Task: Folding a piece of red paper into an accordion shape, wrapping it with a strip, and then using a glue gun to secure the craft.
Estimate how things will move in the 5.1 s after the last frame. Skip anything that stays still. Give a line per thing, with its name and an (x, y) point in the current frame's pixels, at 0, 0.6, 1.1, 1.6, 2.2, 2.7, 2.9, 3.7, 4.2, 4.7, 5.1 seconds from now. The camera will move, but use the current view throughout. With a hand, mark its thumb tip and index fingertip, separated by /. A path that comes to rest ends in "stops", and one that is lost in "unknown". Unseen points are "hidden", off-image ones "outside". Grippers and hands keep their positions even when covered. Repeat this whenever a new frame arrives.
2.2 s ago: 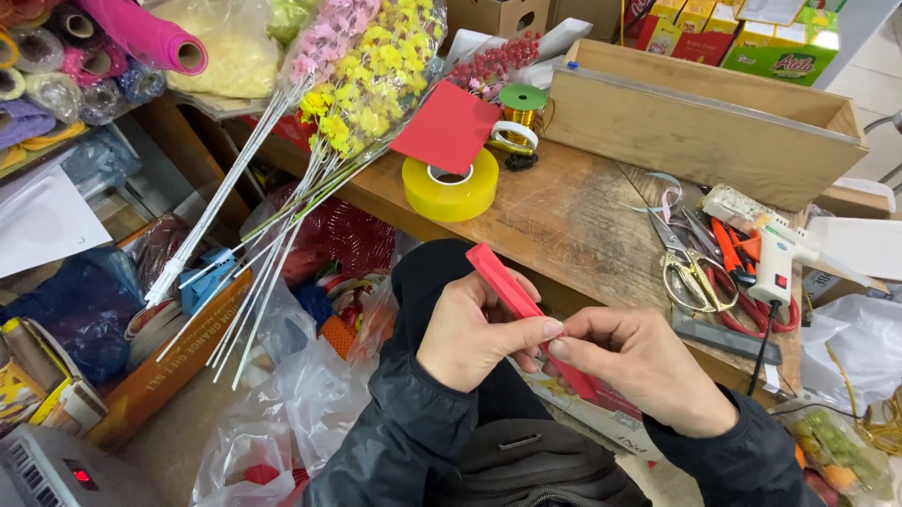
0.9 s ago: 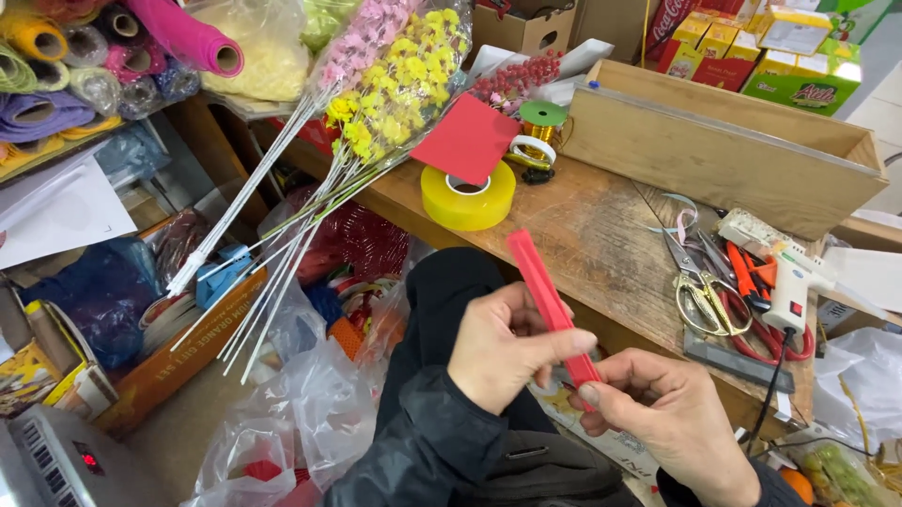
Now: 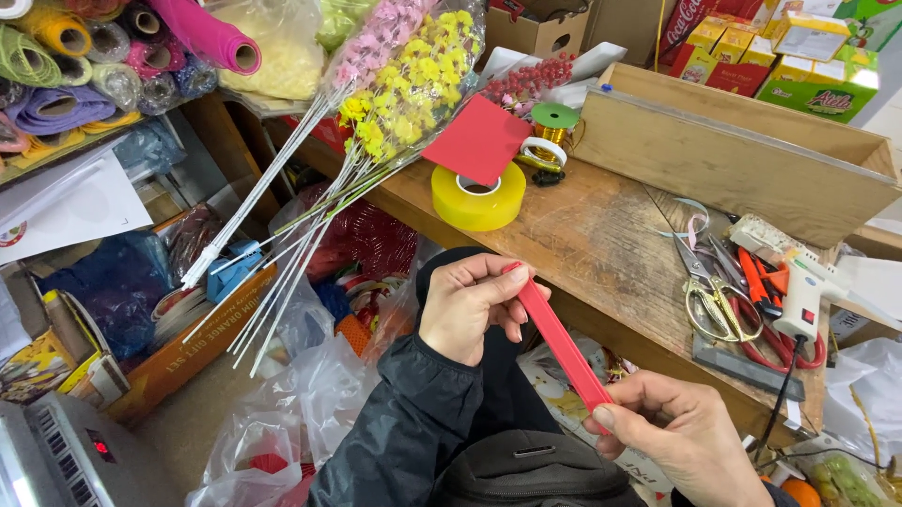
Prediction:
red accordion-folded paper: (558, 339) (570, 312) (559, 349) (580, 345) (577, 325) (578, 333) (579, 335) (569, 337) (586, 338) (634, 312) (644, 315)
left hand: (522, 270)/(534, 278) (614, 360)/(593, 338) (538, 271)/(535, 266) (574, 274)/(564, 267) (583, 331)/(582, 315) (578, 338)/(574, 333) (578, 341)/(574, 334) (565, 336)/(559, 330) (574, 354)/(587, 337) (602, 344)/(600, 322) (602, 343)/(603, 317)
right hand: (596, 414)/(594, 417) (594, 389)/(589, 391) (589, 417)/(585, 424) (573, 359)/(561, 347) (583, 335)/(571, 323) (583, 340)/(580, 328) (583, 340)/(582, 331) (582, 364)/(572, 309) (563, 378)/(617, 273) (630, 337)/(626, 274) (657, 361)/(643, 267)

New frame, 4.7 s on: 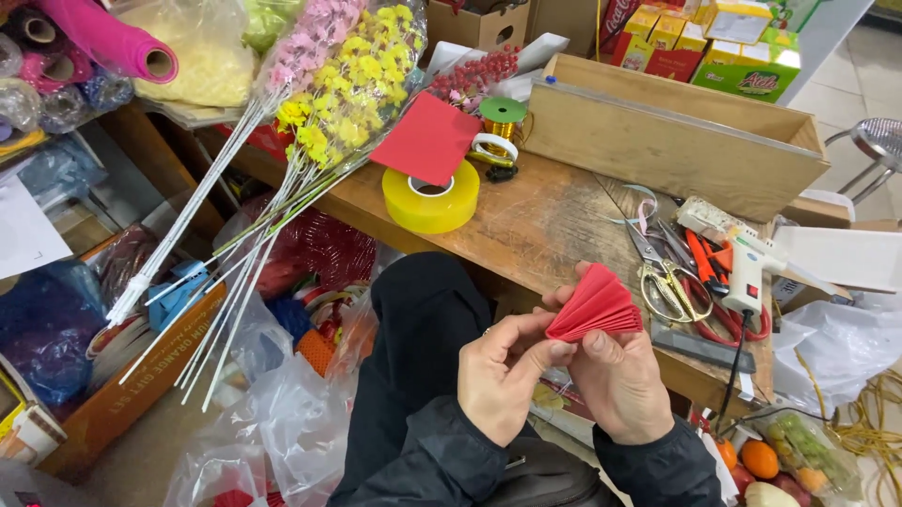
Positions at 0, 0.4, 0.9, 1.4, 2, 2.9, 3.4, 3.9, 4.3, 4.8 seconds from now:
red accordion-folded paper: (593, 308) (603, 312) (606, 311) (601, 309) (615, 320) (590, 352) (588, 335) (304, 343) (221, 433) (407, 299)
left hand: (564, 345)/(560, 320) (563, 345)/(562, 317) (564, 341)/(567, 320) (557, 333)/(566, 318) (586, 342)/(579, 333) (574, 362)/(568, 362) (545, 374)/(545, 352) (305, 382)/(318, 375) (226, 459)/(231, 455) (399, 328)/(382, 300)
right hand: (591, 336)/(583, 268) (618, 362)/(599, 261) (610, 342)/(616, 283) (605, 327)/(615, 292) (630, 337)/(629, 310) (598, 358)/(627, 309) (616, 339)/(613, 320) unknown

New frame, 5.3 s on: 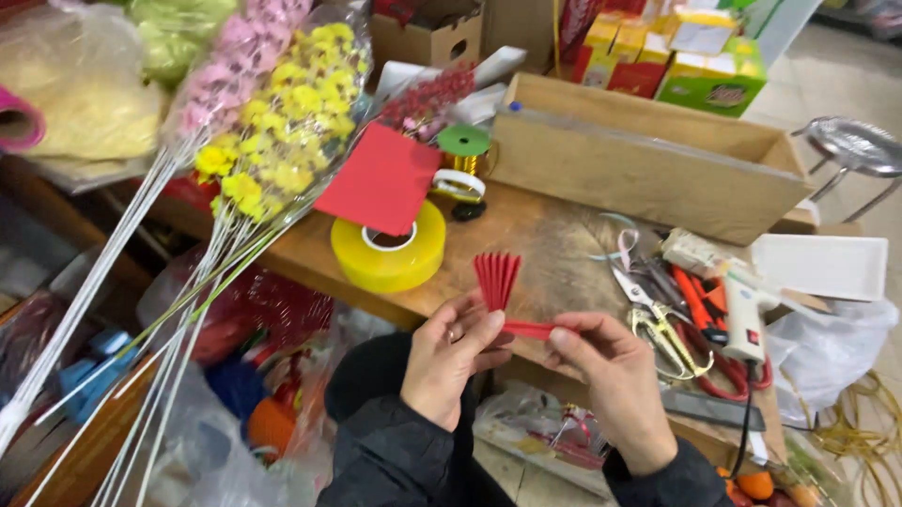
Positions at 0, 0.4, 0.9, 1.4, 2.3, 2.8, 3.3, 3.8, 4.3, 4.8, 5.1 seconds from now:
red accordion-folded paper: (502, 306) (559, 222) (535, 220) (498, 235) (490, 302) (492, 301) (495, 300) (497, 288) (513, 297) (559, 343) (554, 343)
white hot glue gun: (736, 293) (736, 293) (736, 293) (736, 293) (740, 285) (753, 292) (750, 298) (777, 283) (751, 312) (662, 337) (663, 334)
left hand: (495, 315)/(486, 301) (464, 289)/(462, 283) (436, 280)/(442, 277) (472, 280)/(467, 274) (502, 312)/(502, 306) (503, 314)/(503, 308) (504, 312)/(504, 308) (508, 301)/(498, 309) (518, 314)/(518, 308) (573, 356)/(588, 332) (569, 353)/(587, 324)
right hand: (556, 335)/(555, 325) (614, 240)/(624, 234) (513, 260)/(519, 244) (500, 257)/(503, 258) (711, 299)/(765, 308) (731, 301)/(763, 307) (761, 312)/(761, 309) (803, 334)/(763, 326) (771, 362)/(727, 342) (706, 375)/(675, 359) (704, 374)/(675, 361)

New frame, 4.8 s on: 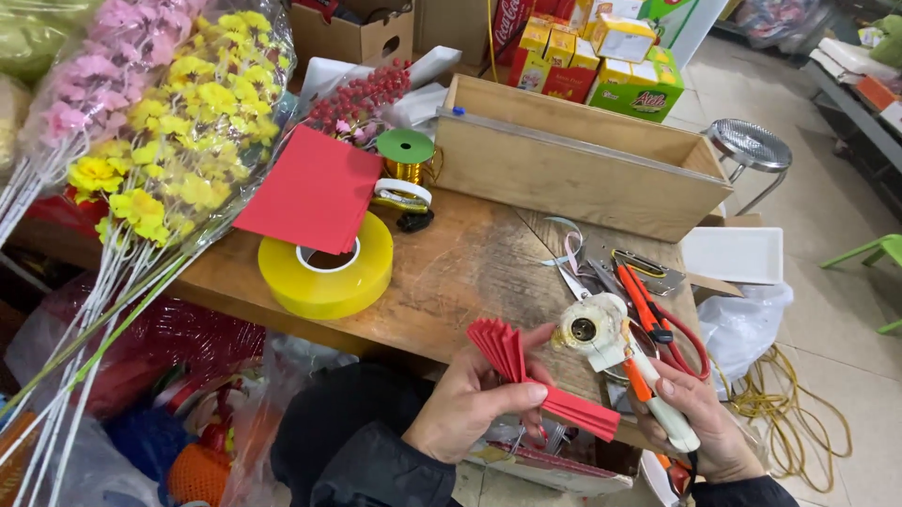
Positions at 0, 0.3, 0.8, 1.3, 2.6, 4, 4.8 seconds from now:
red accordion-folded paper: (533, 383) (529, 384) (532, 387) (473, 329) (472, 333) (457, 240) (457, 240)
white hot glue gun: (612, 342) (612, 339) (609, 338) (662, 274) (639, 261) stops
left hand: (546, 391)/(555, 360) (541, 389)/(553, 351) (546, 392)/(550, 386) (476, 342)/(472, 330) (474, 343)/(467, 330) (386, 311)/(382, 300) (375, 311)/(377, 301)
right hand: (659, 382)/(627, 366) (658, 380)/(628, 367) (656, 380)/(630, 370) (671, 299)/(664, 302) (528, 366)/(520, 328) (310, 245)/(322, 215) (299, 253)/(317, 228)

